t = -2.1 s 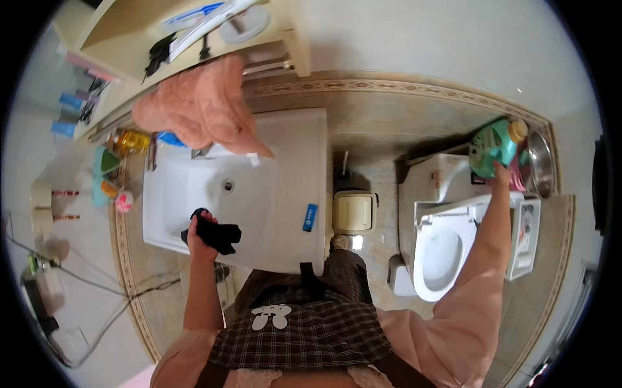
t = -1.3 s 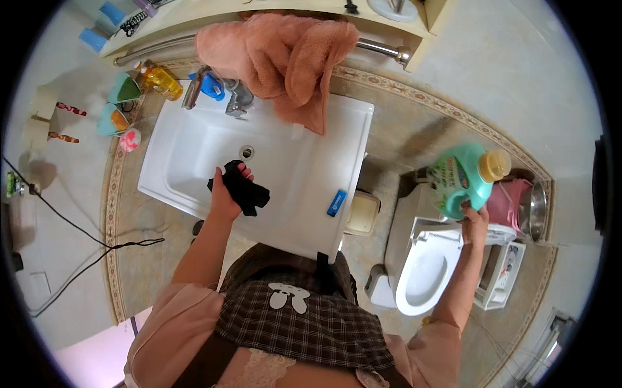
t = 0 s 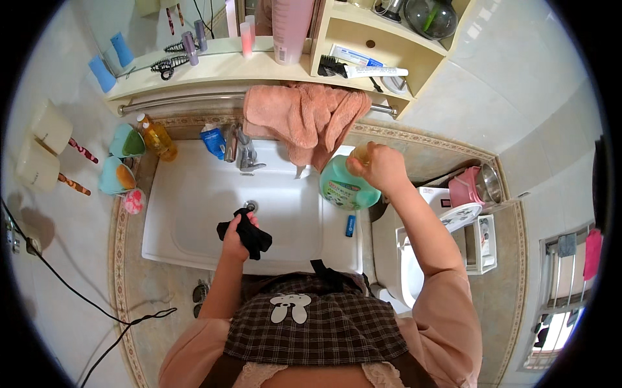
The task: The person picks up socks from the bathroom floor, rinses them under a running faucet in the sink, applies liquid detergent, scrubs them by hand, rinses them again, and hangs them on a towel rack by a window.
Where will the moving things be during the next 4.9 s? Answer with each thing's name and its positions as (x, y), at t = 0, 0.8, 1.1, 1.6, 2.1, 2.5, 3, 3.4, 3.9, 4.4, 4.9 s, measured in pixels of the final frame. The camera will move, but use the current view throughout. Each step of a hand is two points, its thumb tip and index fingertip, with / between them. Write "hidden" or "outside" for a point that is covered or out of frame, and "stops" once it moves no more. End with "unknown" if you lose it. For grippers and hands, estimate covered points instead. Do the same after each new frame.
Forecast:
black socks: (249, 235) (239, 242) (237, 243) (248, 245) (246, 238) (246, 220) (249, 223) (250, 227) (252, 228) (252, 229) (260, 222)
green detergent bottle: (346, 183) (346, 183) (346, 183) (346, 183) (345, 181) (325, 186) (301, 231) (303, 233) (306, 235) (307, 233) (323, 211)
translucent detergent cap: (362, 157) (354, 165) (302, 114) (257, 49) (252, 68) stops
left hand: (239, 212)/(249, 211) (227, 221)/(236, 218) (227, 222)/(235, 221) (238, 225)/(247, 224) (238, 220)/(244, 217) (233, 206)/(241, 199) (238, 211)/(244, 203) (243, 213)/(250, 205) (243, 214)/(251, 207) (244, 214)/(252, 207) (251, 209)/(254, 201)
right hand: (353, 158)/(371, 152) (358, 164)/(361, 151) (301, 119)/(309, 95) (249, 71)/(254, 50) (368, 184)/(368, 183) (337, 188)/(342, 184) (304, 239)/(324, 228) (299, 238)/(322, 228) (302, 239)/(323, 229) (305, 239)/(323, 228) (343, 213)/(341, 205)

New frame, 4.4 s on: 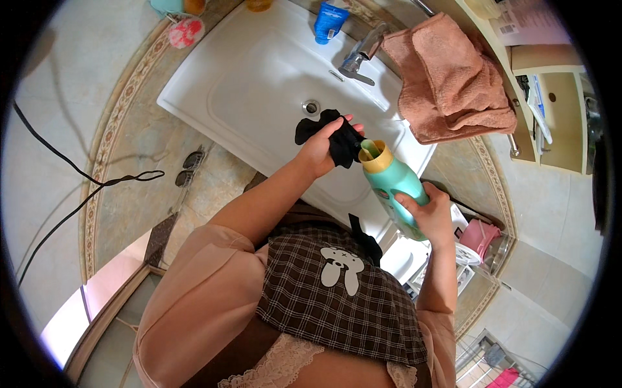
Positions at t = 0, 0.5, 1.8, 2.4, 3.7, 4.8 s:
black socks: (336, 138) (353, 138) (321, 146) (299, 143) (300, 141) (324, 148)
green detergent bottle: (397, 188) (419, 176) (486, 164) (486, 164) (486, 164) (463, 159)
translucent detergent cap: (485, 7) (485, 7) (485, 7) (512, 84) (475, 140) (469, 142)
left hand: (340, 116)/(351, 115) (356, 117)/(361, 111) (331, 141)/(332, 127) (308, 138)/(311, 124) (318, 137)/(320, 127) (332, 140)/(337, 133)
right hand: (398, 196)/(415, 195) (438, 195)/(439, 186) (500, 35)/(524, 30) (510, 85)/(537, 73) (487, 145)/(490, 138) (453, 176)/(459, 171)

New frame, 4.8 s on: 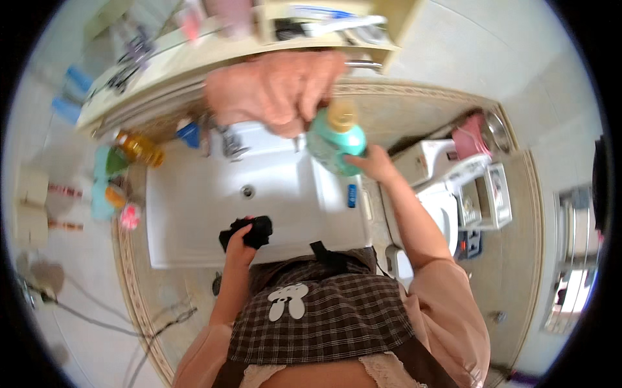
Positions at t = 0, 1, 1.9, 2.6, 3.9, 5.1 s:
black socks: (250, 233) (307, 204) (337, 172) (208, 217) (221, 204) (208, 201)
green detergent bottle: (336, 142) (452, 121) (446, 123) stops
translucent detergent cap: (341, 114) (461, 102) (467, 104) stops
left hand: (249, 223)/(249, 216) (300, 196)/(297, 189) (318, 162)/(325, 158) (197, 211)/(205, 206) (216, 188)/(219, 194) (210, 186)/(216, 189)
right hand: (348, 158)/(356, 144) (456, 125)/(457, 123) (393, 147)/(387, 133) (209, 216)/(203, 208) (220, 189)/(227, 192) (205, 208)/(207, 199)

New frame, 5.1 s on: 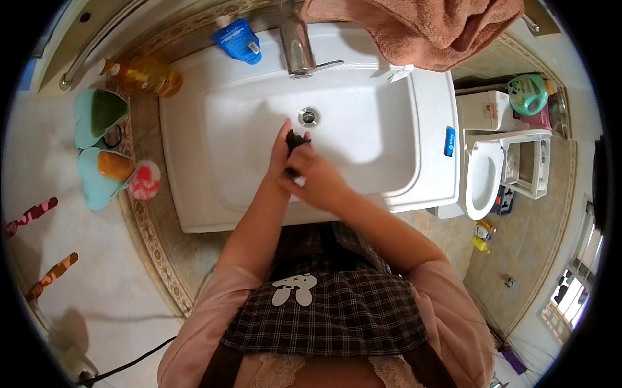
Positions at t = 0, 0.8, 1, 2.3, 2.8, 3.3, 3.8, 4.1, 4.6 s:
black socks: (295, 153) (312, 124) (308, 128) (298, 136) (319, 132) (323, 132) (319, 141) (317, 142) (339, 139)
left hand: (290, 126)/(302, 132) (304, 114)/(321, 116) (304, 114)/(319, 115) (300, 116)/(309, 119) (307, 121)/(318, 117) (306, 109)/(322, 116) (288, 120)/(302, 121) (309, 123)/(323, 129) (328, 107)/(345, 112)
right hand: (297, 168)/(299, 152) (321, 121)/(327, 116) (324, 119)/(329, 113) (301, 131)/(309, 123) (321, 122)/(324, 126) (319, 128)/(321, 138) (340, 129)/(341, 117) (297, 166)/(300, 161) (338, 118)/(341, 119)

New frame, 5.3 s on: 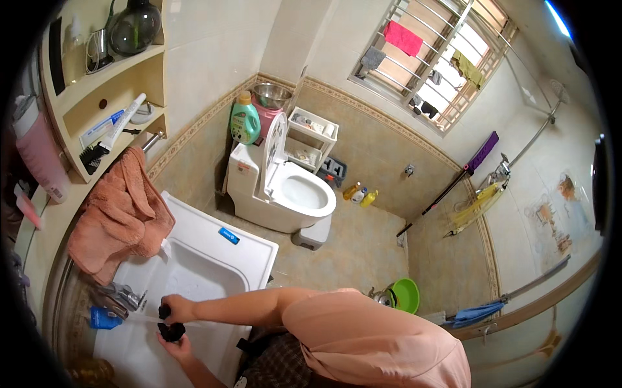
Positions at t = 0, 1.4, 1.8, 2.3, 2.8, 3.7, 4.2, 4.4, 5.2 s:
black socks: (170, 327) (168, 321) (171, 341) (185, 332) (193, 329) (178, 327) (176, 338) (176, 340) (177, 332)
left hand: (157, 331)/(162, 321) (157, 316)/(165, 310) (155, 339)/(162, 330) (177, 340)/(178, 333) (173, 326)/(179, 320) (156, 336)/(163, 334) (157, 350)/(159, 353) (155, 353)/(160, 354) (168, 329)/(173, 324)
right hand: (169, 322)/(166, 310) (169, 325)/(173, 321) (182, 336)/(178, 334) (179, 328)/(174, 323) (166, 315)/(172, 312) (173, 308)/(172, 305) (174, 310)/(174, 313) (169, 310)/(170, 321) (173, 334)/(171, 328)

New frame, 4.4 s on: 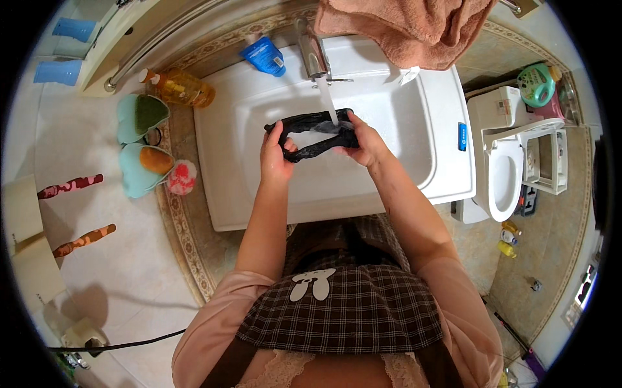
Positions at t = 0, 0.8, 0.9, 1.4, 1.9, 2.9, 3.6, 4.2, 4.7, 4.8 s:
black socks: (316, 135) (329, 132) (352, 138) (335, 130) (335, 126) (342, 159) (331, 148) (346, 105) (351, 113) (355, 111)
left hand: (278, 120)/(279, 126) (320, 118)/(333, 121) (333, 118)/(349, 119) (321, 120)/(326, 113) (323, 105)/(332, 118) (331, 125)/(345, 123) (315, 126)/(334, 123) (330, 95)/(352, 92) (331, 104)/(338, 95) (341, 107)/(342, 96)
right hand: (349, 109)/(335, 117) (325, 130)/(333, 124) (348, 118)/(352, 111) (329, 129)/(331, 123) (335, 122)/(337, 131) (332, 123)/(338, 122) (331, 124)/(338, 120) (334, 79)/(341, 78) (342, 110)/(339, 113) (338, 106)/(336, 114)

